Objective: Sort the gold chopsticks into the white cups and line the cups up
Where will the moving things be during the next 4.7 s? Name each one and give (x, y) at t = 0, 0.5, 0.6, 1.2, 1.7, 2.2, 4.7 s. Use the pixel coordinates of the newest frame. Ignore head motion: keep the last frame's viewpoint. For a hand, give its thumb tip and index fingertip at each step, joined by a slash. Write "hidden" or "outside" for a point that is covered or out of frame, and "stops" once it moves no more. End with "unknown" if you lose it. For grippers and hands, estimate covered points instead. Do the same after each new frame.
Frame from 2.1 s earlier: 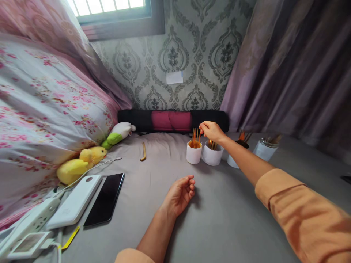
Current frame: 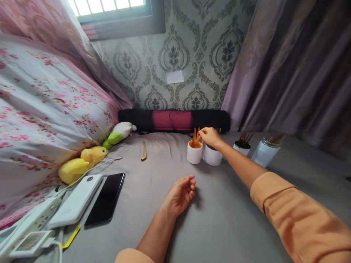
left hand: (190, 178)/(193, 177) (190, 178)/(193, 177) (190, 178)/(193, 177) (190, 178)/(193, 177) (191, 177)/(193, 177) (189, 176)/(192, 176) (147, 154)/(144, 153)
right hand: (200, 132)/(198, 136) (202, 132)/(199, 135) (202, 132)/(200, 135) (207, 131)/(205, 136) (206, 141)/(204, 147) (194, 161)/(192, 167) (194, 166)/(193, 171)

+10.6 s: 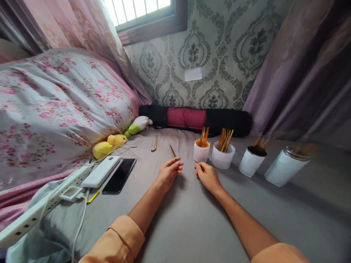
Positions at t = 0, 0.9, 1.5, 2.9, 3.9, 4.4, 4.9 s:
gold chopstick-like utensil: (173, 152) (181, 160) (194, 163) (195, 163) (196, 164) (198, 166) (201, 167)
left hand: (181, 163)/(181, 159) (187, 178)/(190, 170) (195, 185)/(201, 180) (192, 187)/(197, 183) (191, 186)/(193, 178) (193, 188)/(195, 180) (194, 189)/(197, 182)
right hand: (197, 164)/(195, 169) (195, 161)/(191, 165) (196, 156)/(191, 161) (194, 159)/(190, 158) (196, 159)/(192, 156) (201, 152)/(202, 145) (206, 149)/(211, 141)

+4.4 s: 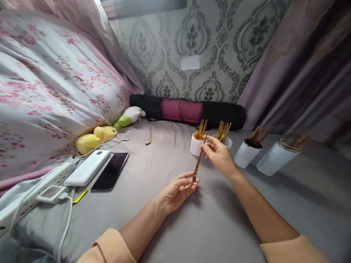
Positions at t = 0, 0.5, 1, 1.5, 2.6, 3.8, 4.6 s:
gold chopstick-like utensil: (199, 159) (202, 160) (202, 160) (202, 158) (215, 131) (209, 128) (206, 131)
left hand: (194, 181)/(195, 174) (196, 182)/(196, 175) (194, 182)/(195, 175) (192, 180)/(194, 174) (185, 171)/(191, 171) stops
right hand: (203, 145)/(202, 138) (208, 142)/(212, 134) (213, 134)/(214, 133) (211, 132)/(213, 133) (236, 111)/(239, 110) (217, 112)/(219, 112) (210, 117)/(212, 118)

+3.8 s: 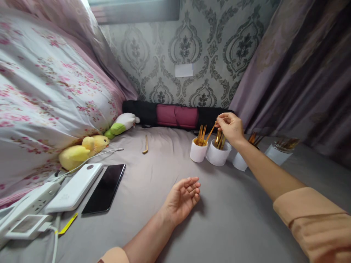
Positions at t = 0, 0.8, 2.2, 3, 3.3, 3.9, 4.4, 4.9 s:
left hand: (191, 180)/(197, 179) (191, 179)/(196, 179) (190, 179)/(196, 178) (190, 179)/(195, 178) (190, 179)/(195, 178) (190, 179)/(196, 178) (186, 177)/(191, 174) (186, 175)/(188, 173)
right hand: (217, 118)/(218, 118) (210, 123)/(211, 124) (208, 126)/(207, 125) (209, 126)/(208, 126) (213, 126)/(212, 126) (215, 132)/(213, 133) (199, 156)/(196, 159) (197, 163)/(193, 166)

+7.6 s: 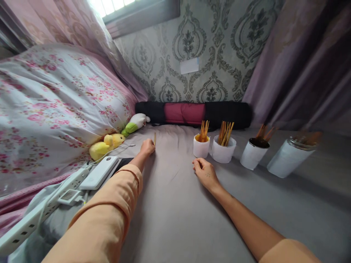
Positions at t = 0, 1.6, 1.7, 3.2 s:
gold chopstick-like utensil: (155, 140) hidden (156, 139) (171, 149)

